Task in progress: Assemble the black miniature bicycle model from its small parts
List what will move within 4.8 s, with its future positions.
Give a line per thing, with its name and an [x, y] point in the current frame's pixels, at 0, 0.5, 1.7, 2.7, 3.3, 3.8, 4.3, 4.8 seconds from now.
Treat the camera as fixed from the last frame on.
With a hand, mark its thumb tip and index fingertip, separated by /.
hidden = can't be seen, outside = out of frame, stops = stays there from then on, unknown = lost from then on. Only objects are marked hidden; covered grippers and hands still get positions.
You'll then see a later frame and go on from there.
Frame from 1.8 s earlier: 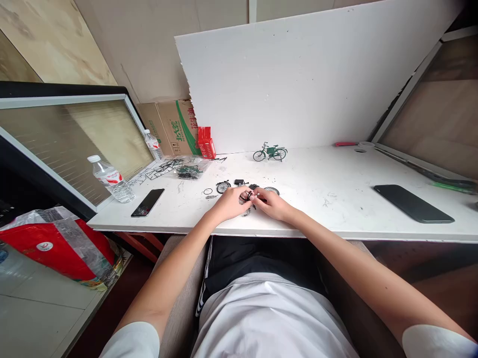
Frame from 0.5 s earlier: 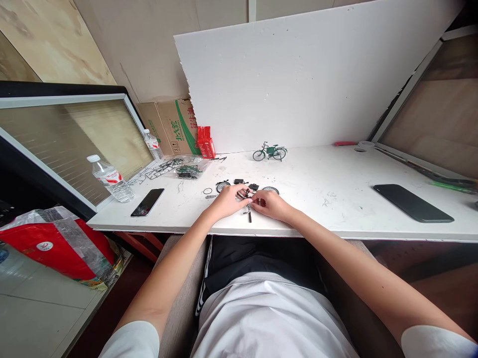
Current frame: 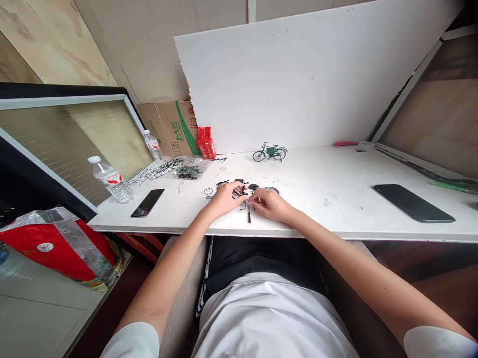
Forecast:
black miniature bicycle frame: [238, 191] [236, 188] [210, 174] [233, 194] [239, 200] [240, 207] stops
miniature spoked front wheel: [272, 191] [272, 191] [271, 193] [267, 182] [254, 184] [249, 191] stops
left hand: [248, 197]/[248, 191] [244, 192]/[244, 186] [221, 173]/[217, 166] [236, 189]/[233, 175] [248, 196]/[243, 179] [250, 194]/[250, 192] [248, 192]/[245, 184] [248, 194]/[249, 193]

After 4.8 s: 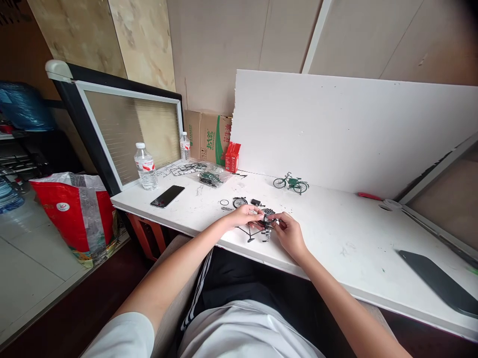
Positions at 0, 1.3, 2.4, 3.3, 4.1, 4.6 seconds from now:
black miniature bicycle frame: [255, 230] [258, 204] [231, 186] [232, 186] [235, 188] hidden
miniature spoked front wheel: [268, 218] [268, 219] [245, 193] [244, 194] [245, 196] hidden
left hand: [266, 217]/[265, 216] [267, 214]/[264, 218] [242, 194]/[239, 195] stops

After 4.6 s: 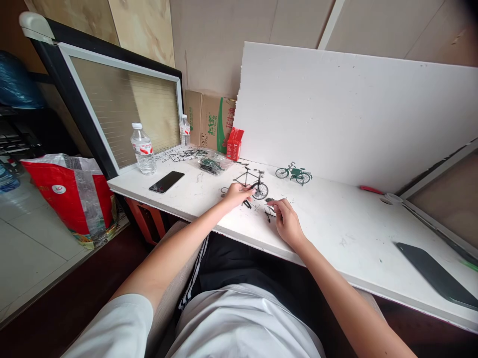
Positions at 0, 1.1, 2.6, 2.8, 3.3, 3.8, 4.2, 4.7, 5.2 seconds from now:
right hand: [277, 210]/[268, 206] [275, 207]/[283, 212] [274, 207]/[275, 208] [284, 201]/[280, 201] [289, 201]/[287, 202] [288, 200]/[284, 201] [276, 206]/[273, 207] [275, 208]/[270, 208] [276, 209]/[270, 209]

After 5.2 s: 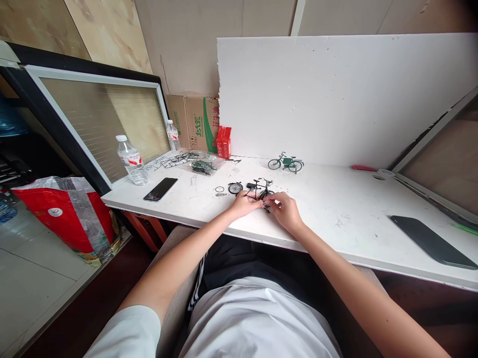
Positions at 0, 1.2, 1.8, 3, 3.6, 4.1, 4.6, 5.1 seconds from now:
right hand: [271, 201]/[265, 202] [271, 201]/[265, 202] [267, 198]/[265, 198] [268, 198]/[268, 201] [268, 200]/[268, 201] [267, 199]/[268, 200] [267, 198]/[273, 193] [267, 199]/[270, 192]

